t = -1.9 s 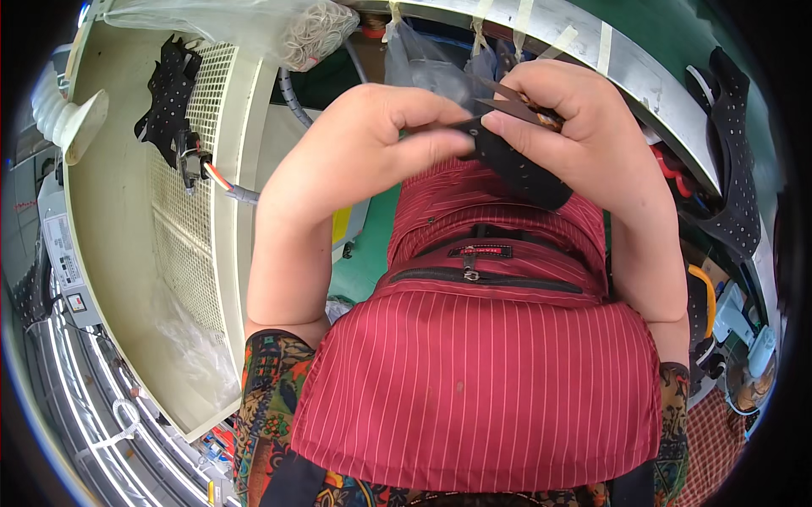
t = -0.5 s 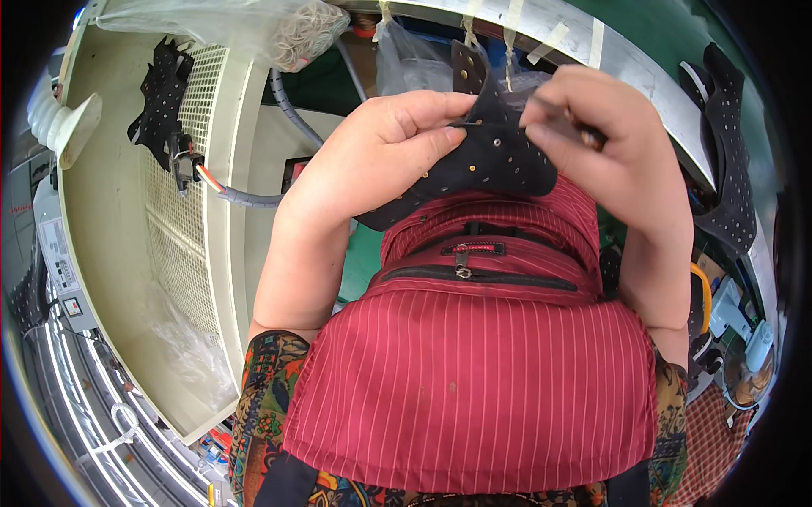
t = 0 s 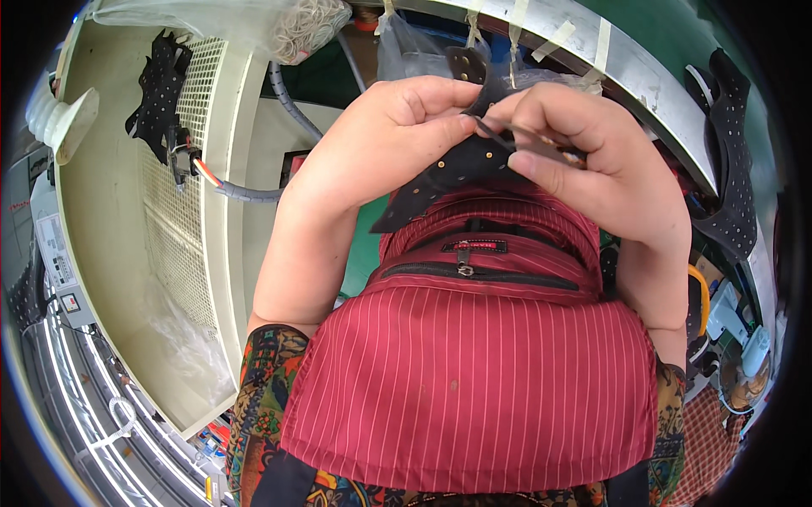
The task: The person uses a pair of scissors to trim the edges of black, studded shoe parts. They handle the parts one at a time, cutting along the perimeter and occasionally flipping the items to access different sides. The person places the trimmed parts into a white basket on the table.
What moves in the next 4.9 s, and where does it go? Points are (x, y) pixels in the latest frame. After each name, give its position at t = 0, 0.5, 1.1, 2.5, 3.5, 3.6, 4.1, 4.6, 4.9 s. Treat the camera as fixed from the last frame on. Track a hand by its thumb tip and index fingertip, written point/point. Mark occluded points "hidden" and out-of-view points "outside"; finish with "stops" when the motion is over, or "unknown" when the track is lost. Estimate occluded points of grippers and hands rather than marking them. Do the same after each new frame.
black studded shoe part: (467, 158) (498, 151) (509, 157) (505, 137) (519, 151) (521, 151) (529, 162) (501, 131) (520, 134)
small dark scissors: (543, 141) (556, 63) (544, 67) (551, 104) (599, 58) (593, 56) (558, 83) (552, 124) (596, 76)
thin black tape strip: (492, 133) (493, 109) (489, 118) (500, 93) (516, 87) (517, 85) (514, 94) (507, 99) (524, 87)
left hand: (473, 126)/(484, 103) (471, 140)/(488, 116) (465, 148)/(492, 114) (472, 105)/(477, 90) (485, 121)/(510, 86) (485, 124)/(510, 86) (499, 117)/(512, 97) (483, 94)/(486, 94) (485, 105)/(492, 92)
right hand: (529, 137)/(529, 123) (535, 90)/(542, 91) (525, 97)/(532, 94) (557, 113)/(540, 67) (566, 72)/(569, 61) (562, 73)/(566, 62) (533, 94)/(545, 78) (538, 127)/(540, 104) (564, 98)/(567, 88)

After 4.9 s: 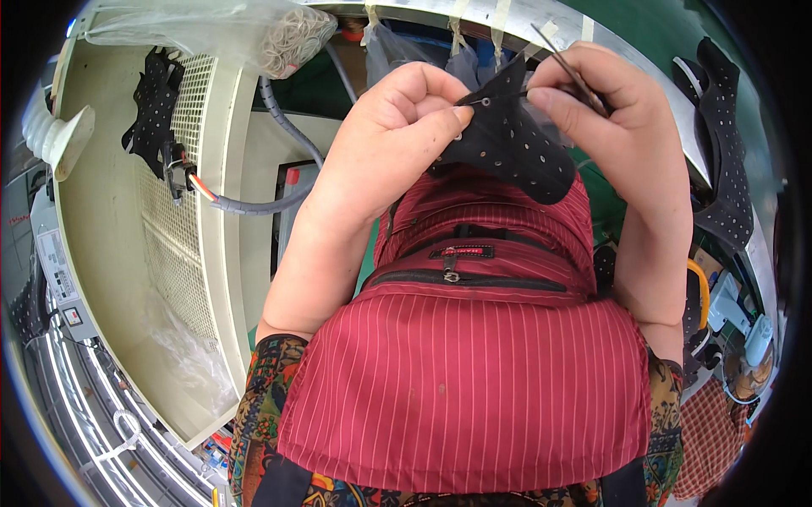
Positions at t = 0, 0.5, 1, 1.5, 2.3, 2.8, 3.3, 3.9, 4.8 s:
black studded shoe part: (500, 139) (502, 142) (517, 149) (528, 168) (483, 121) (481, 135) (477, 116) stops
small dark scissors: (574, 76) (558, 56) (539, 75) (528, 106) (546, 99) (537, 118) (553, 78) (559, 69) (547, 72)
thin black tape strip: (501, 93) (501, 87) hidden hidden (498, 94) (486, 88) (480, 81) (475, 71) (478, 80)
left hand: (464, 113)/(470, 99) (474, 120)/(486, 93) (464, 136)/(488, 103) (490, 143)/(491, 131) (469, 100)/(471, 91) (460, 93)/(465, 91) (451, 87)/(454, 78) (451, 88)/(455, 79) (464, 100)/(466, 85)
right hand: (542, 100)/(544, 90) (534, 79)/(539, 71) (526, 95)/(524, 87) (512, 126)/(513, 115) (521, 121)/(519, 104) (506, 115)/(504, 77) (512, 90)/(494, 85) (504, 84)/(503, 84) (503, 78)/(479, 76)

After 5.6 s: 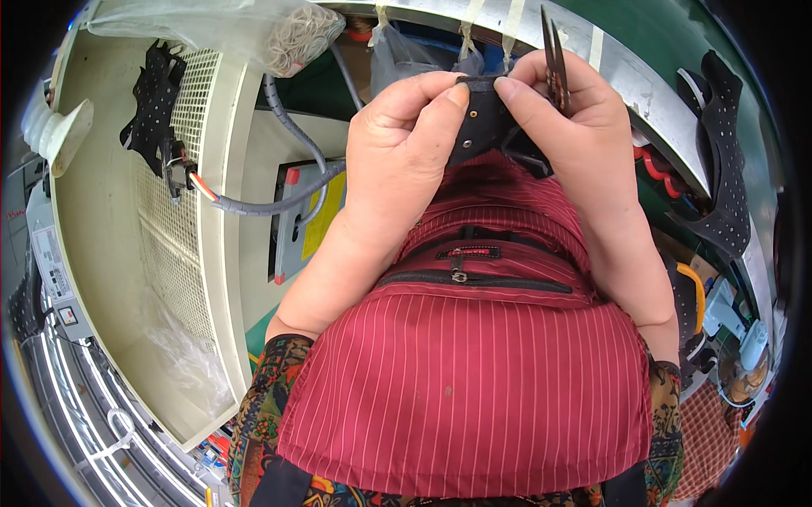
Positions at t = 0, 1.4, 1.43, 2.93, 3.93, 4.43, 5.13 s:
black studded shoe part: (483, 120) (482, 120) (481, 119) (410, 109) (471, 171) (513, 197) (480, 128)
small dark scissors: (556, 70) (565, 122) (565, 124) (694, 170) (545, 120) (559, 132) (548, 122)
thin black tape strip: (480, 80) (489, 96) (489, 96) (563, 108) (500, 177) (517, 199) (485, 115)
left hand: (457, 92)/(463, 80) (434, 82)/(467, 72) (432, 81)/(466, 71) (285, 95)/(320, 65) (389, 141)/(424, 126) (449, 188)/(471, 163) (449, 120)/(462, 87)
right hand: (506, 88)/(508, 85) (538, 122)/(537, 101) (538, 123)/(539, 108) (665, 160)/(667, 147) (516, 149)/(513, 139) (530, 166)/(524, 148) (522, 141)/(525, 119)

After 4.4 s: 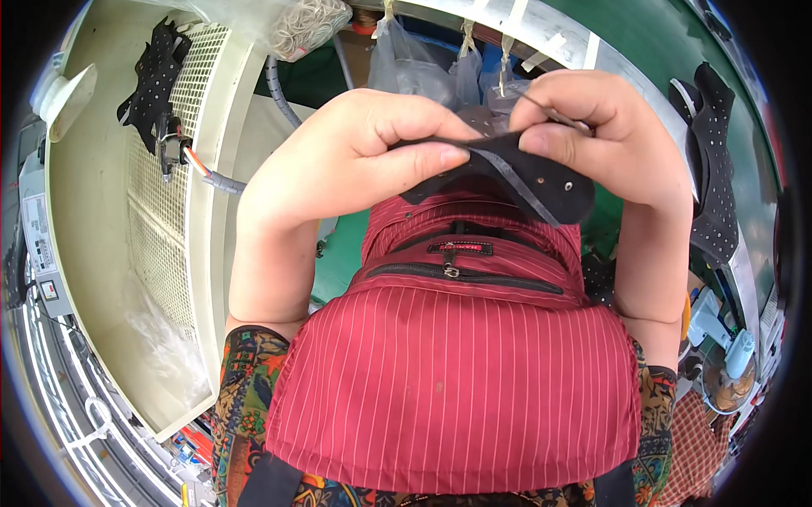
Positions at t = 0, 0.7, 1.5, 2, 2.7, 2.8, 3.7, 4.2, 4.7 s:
black studded shoe part: (507, 175) (477, 113) (501, 129) (501, 156) (499, 158) (497, 153) (496, 151) (497, 148) (501, 154)
small dark scissors: (553, 114) (542, 111) (581, 73) (553, 93) (536, 109) (537, 106) (577, 78) (561, 94) (549, 99)
thin black tape strip: (511, 177) (482, 100) (501, 95) (494, 131) hidden hidden (508, 106) hidden hidden
left hand: (445, 163)/(467, 143) (448, 102)/(462, 74) (467, 116)/(489, 95) (455, 140)/(484, 121) (484, 138)/(493, 122) (479, 127)/(489, 112) (473, 132)/(502, 106) (469, 141)/(501, 122) (501, 125)/(505, 111)
right hand: (525, 145)/(519, 129) (517, 128)/(521, 106) (541, 87)/(545, 85) (530, 117)/(525, 120) (522, 129)/(519, 118) (526, 124)/(522, 105) (550, 99)/(553, 99) (543, 111)/(537, 106) (539, 115)/(536, 94)

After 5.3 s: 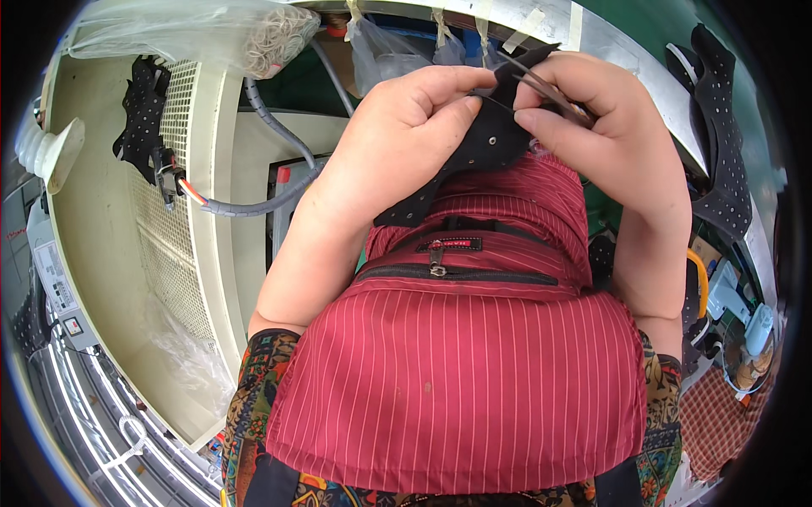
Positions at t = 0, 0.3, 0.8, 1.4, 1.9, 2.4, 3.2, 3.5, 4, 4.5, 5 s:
black studded shoe part: (483, 142) (487, 141) (486, 138) (493, 131) (489, 113) (491, 124) (471, 113) (471, 121) (477, 120) (505, 160) (529, 108)
small dark scissors: (548, 90) (547, 74) (547, 63) (534, 49) (540, 53) (527, 52) (528, 99) (531, 91) (545, 78) (493, 126) (593, 108)
thin black tape strip: (499, 104) (500, 88) (499, 85) (498, 81) (497, 77) (497, 77) (498, 78) (503, 93) (538, 66) (553, 94) (565, 119)
left hand: (470, 101)/(481, 81) (477, 108)/(487, 82) (480, 107)/(484, 88) (483, 109)/(492, 91) (480, 94)/(483, 85) (483, 100)/(486, 86) (459, 85)/(458, 87) (470, 87)/(476, 88) (478, 93)/(478, 95) (453, 119)/(448, 91) (411, 148)/(415, 113)
right hand: (532, 121)/(532, 96) (529, 100)/(510, 76) (529, 92)/(528, 87) (518, 80)/(524, 80) (520, 80)/(525, 75) (512, 83)/(517, 77) (529, 119)/(531, 97) (518, 115)/(527, 78) (534, 108)/(529, 87) (488, 148)/(501, 139) (554, 112)/(554, 118)

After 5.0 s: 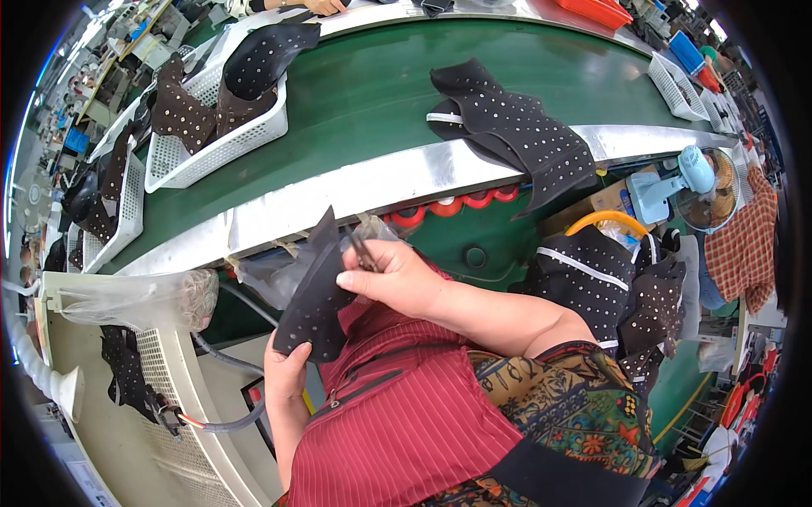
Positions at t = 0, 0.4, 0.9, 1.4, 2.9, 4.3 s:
black studded shoe part: (315, 298) (275, 267) (424, 89) (509, 112) (480, 160) (480, 160)
small dark scissors: (363, 255) (412, 254) (448, 267) (468, 264) (457, 247) hidden
thin black tape strip: (365, 268) (380, 272) (407, 281) hidden (345, 242) (301, 309)
left hand: (306, 342)/(299, 317) (221, 298)/(221, 280) (423, 5)/outside (499, 175)/(507, 144) (312, 246)/(322, 241) (286, 297)/(296, 291)
right hand: (340, 281)/(347, 281) (392, 271)/(388, 272) (432, 273)/(426, 275) (455, 267)/(447, 270) (428, 239)/(430, 233) (650, 171)/(649, 148)

